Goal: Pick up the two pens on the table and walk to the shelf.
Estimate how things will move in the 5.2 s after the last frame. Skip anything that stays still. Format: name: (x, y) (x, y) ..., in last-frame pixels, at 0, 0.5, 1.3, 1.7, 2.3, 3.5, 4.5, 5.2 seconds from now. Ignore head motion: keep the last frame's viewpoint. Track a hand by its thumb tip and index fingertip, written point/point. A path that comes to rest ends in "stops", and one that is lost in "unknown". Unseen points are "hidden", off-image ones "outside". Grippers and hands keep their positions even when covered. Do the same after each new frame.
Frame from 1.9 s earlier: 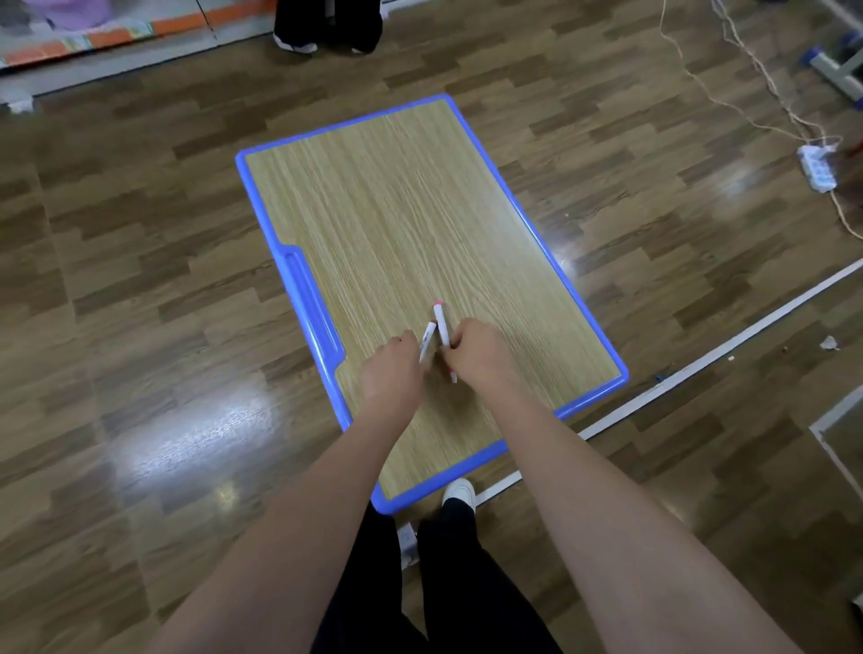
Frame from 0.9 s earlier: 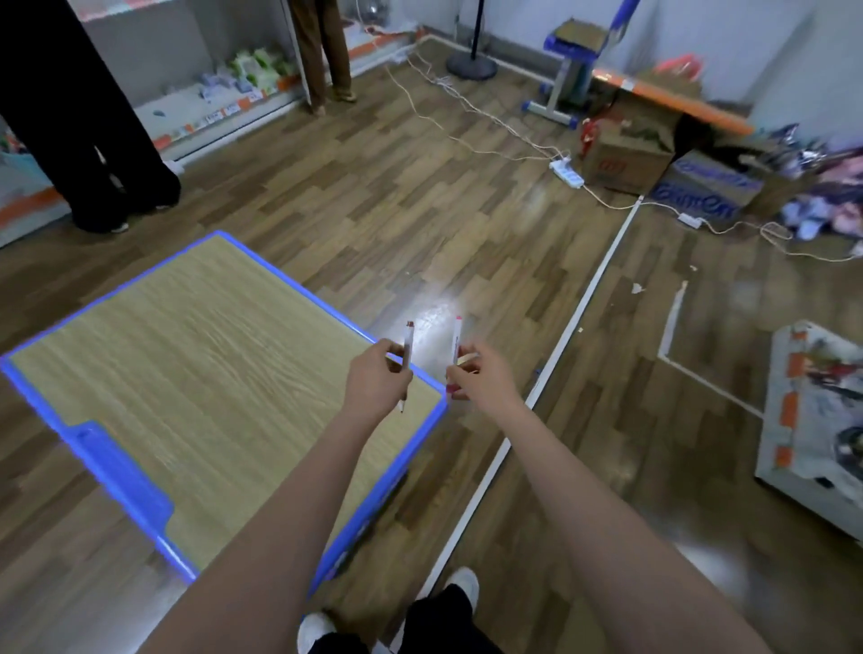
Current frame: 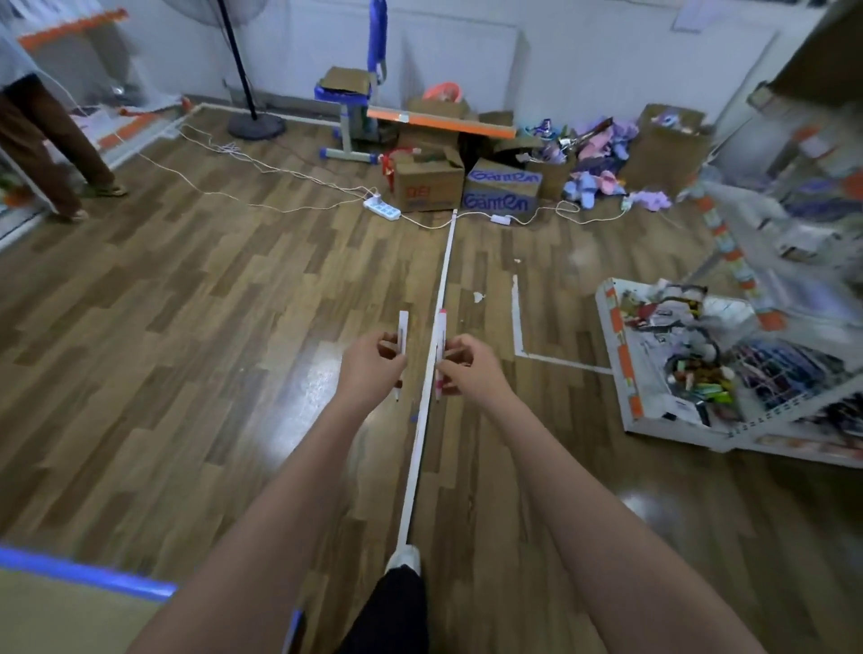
white pen with brown ends: (401, 352) (499, 240) (765, 232) (856, 239) outside outside outside outside
white pen with bright pink ends: (440, 352) (533, 242) (804, 241) outside outside outside outside outside
left hand: (400, 360)/(405, 347) (503, 245)/(505, 236) (767, 238)/(769, 229) (858, 245)/(862, 235) outside outside outside outside
right hand: (441, 365)/(441, 357) (527, 256)/(530, 248) (787, 254)/(792, 252) outside outside outside outside outside

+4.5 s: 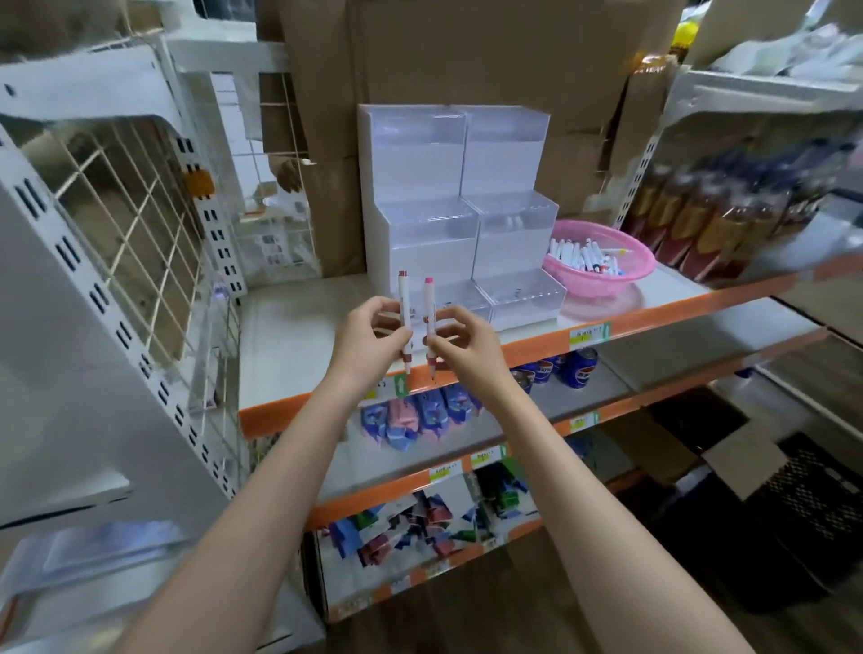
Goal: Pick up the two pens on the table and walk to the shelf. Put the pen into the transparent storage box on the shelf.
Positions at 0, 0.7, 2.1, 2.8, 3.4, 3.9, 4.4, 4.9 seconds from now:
white pen with brown ends: (406, 318) (471, 271) (401, 239) (394, 243) (387, 248) (392, 262) (407, 261) (399, 275)
white pen with bright pink ends: (430, 324) (490, 268) (426, 238) (419, 233) (414, 240) (420, 237) stops
left hand: (409, 328)/(412, 312) (479, 272)/(477, 260) (408, 245)/(407, 234) (402, 251)/(401, 240) (394, 252)/(391, 250) (401, 265)/(389, 242) (409, 269)/(409, 232) (403, 278)/(396, 249)
right hand: (425, 336)/(424, 326) (488, 278)/(487, 268) (427, 248)/(425, 241) (420, 245)/(417, 237) (417, 255)/(416, 243) (422, 250)/(419, 222) (416, 256)/(412, 210) (421, 257)/(420, 215)

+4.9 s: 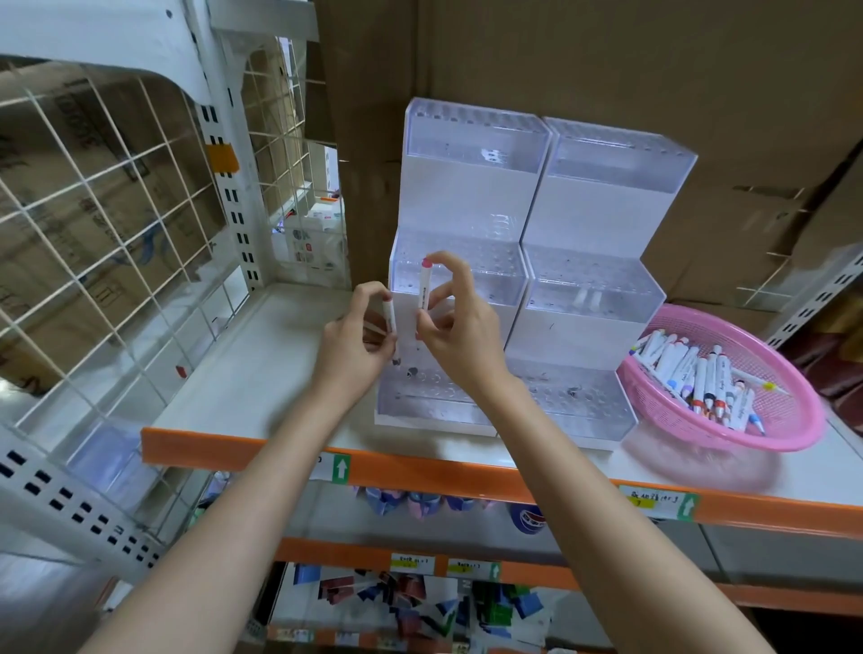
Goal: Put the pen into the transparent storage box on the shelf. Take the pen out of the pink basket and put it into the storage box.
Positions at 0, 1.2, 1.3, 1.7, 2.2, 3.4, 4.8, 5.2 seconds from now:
white pen with bright pink ends: (423, 299) (410, 340) stops
left hand: (395, 334)/(389, 296) (369, 347)/(389, 300) (368, 347)/(390, 299) (361, 347)/(388, 300) (365, 340)/(390, 297) (571, 405)/(584, 363) (686, 369)/(669, 366) (693, 379)/(680, 387)
right hand: (424, 316)/(427, 261) (409, 328)/(411, 312) (410, 317)/(414, 311) (412, 315)/(420, 315) (414, 318)/(420, 318) (625, 375)/(634, 351) (721, 371)/(716, 368) (725, 373)/(718, 371)

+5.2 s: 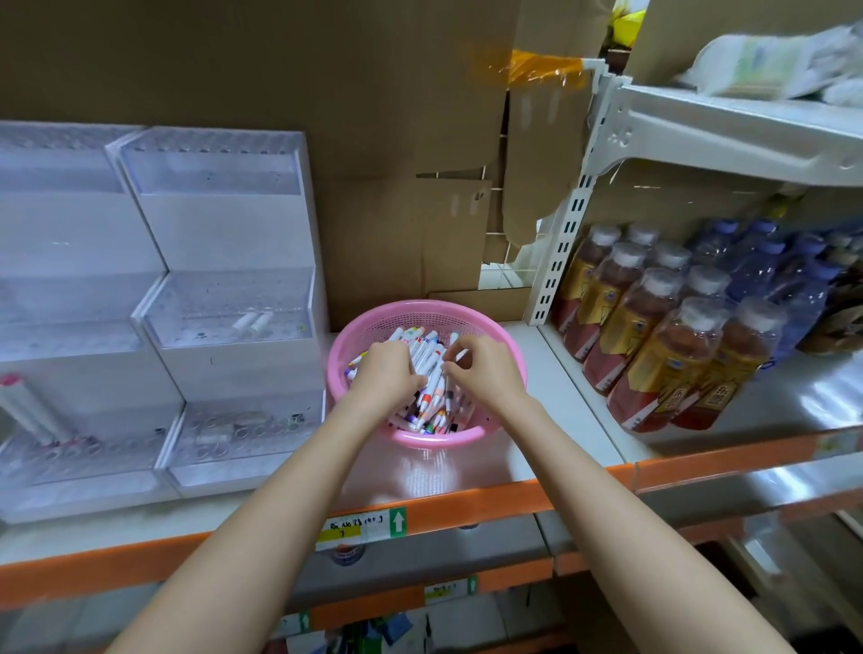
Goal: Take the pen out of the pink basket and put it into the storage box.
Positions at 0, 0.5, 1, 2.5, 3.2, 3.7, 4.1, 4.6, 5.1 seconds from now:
white pen with red ends: hidden (393, 352) (209, 341) outside outside outside outside outside hidden
white pen with gray-green ends: hidden (429, 348) (300, 336) (28, 381) (35, 384) (42, 390) (43, 408) (57, 413) hidden
left hand: (418, 378)/(405, 389) (409, 338)/(406, 302) (258, 317)/(241, 270) outside (18, 372)/outside (17, 388)/(31, 381) outside/(19, 380) outside/(20, 379) (39, 398)/(73, 371)
right hand: (451, 365)/(445, 364) (430, 349)/(424, 302) (302, 347)/(300, 288) (37, 370)/(26, 339) (44, 378)/(32, 344) (53, 382)/(39, 351) (47, 387)/(47, 373) (70, 393)/(64, 381) (92, 397)/(111, 365)

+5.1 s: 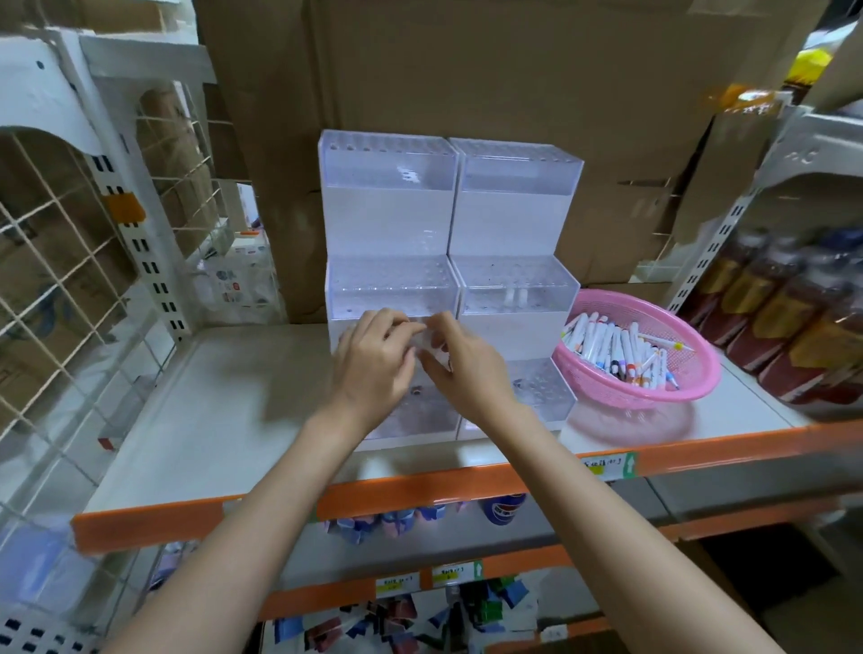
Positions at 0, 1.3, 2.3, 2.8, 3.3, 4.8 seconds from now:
white pen with light pink ends: hidden hidden hidden (619, 298) (470, 308) (405, 350)
white pen with peach ends: hidden hidden (629, 337) (628, 303) (499, 307) (416, 340)
left hand: (408, 347)/(416, 328) (589, 340)/(590, 338) (601, 323)/(598, 320) (642, 297)/(657, 255) (485, 306)/(490, 261) (407, 332)/(406, 325)
right hand: (419, 351)/(429, 327) (635, 348)/(636, 332) (640, 330)/(633, 300) (641, 301)/(649, 259) (508, 305)/(506, 258) (421, 331)/(419, 311)

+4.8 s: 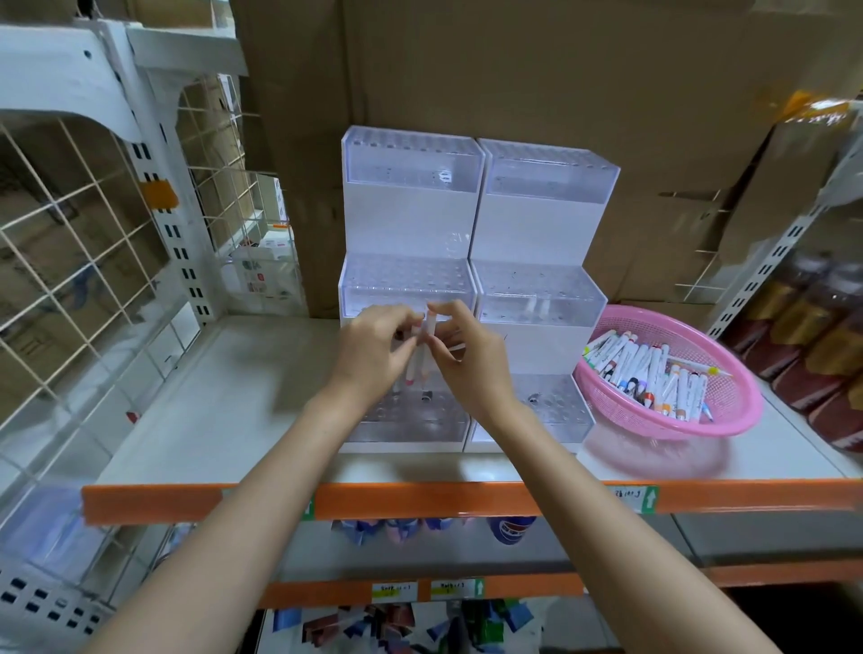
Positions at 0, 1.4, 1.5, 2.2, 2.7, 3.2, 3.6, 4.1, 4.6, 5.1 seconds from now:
white pen with peach ends: (426, 344) (425, 367) (425, 367) (422, 366) (422, 366) (422, 366) (422, 366) (422, 366) hidden hidden
white pen with gray-brown ends: hidden hidden hidden hidden hidden hidden (645, 335) (654, 305) (472, 318) (442, 335)
white pen with orange ends: hidden hidden hidden hidden hidden hidden (681, 347) (670, 319) (502, 324) (470, 327)
left hand: (416, 335)/(415, 328) (396, 342)/(405, 337) (399, 339)/(404, 336) (633, 373)/(624, 368) (609, 362)/(616, 351) (627, 357)/(617, 359) (648, 333)/(661, 305) (654, 308)/(671, 268) (476, 298)/(470, 279) (451, 314)/(442, 302)
right hand: (431, 335)/(430, 315) (426, 351)/(433, 346) (423, 344)/(431, 343) (662, 373)/(665, 371) (662, 380)/(659, 365) (668, 371)/(653, 348) (680, 345)/(684, 306) (665, 315)/(678, 274) (496, 315)/(502, 275) (463, 322)/(472, 288)

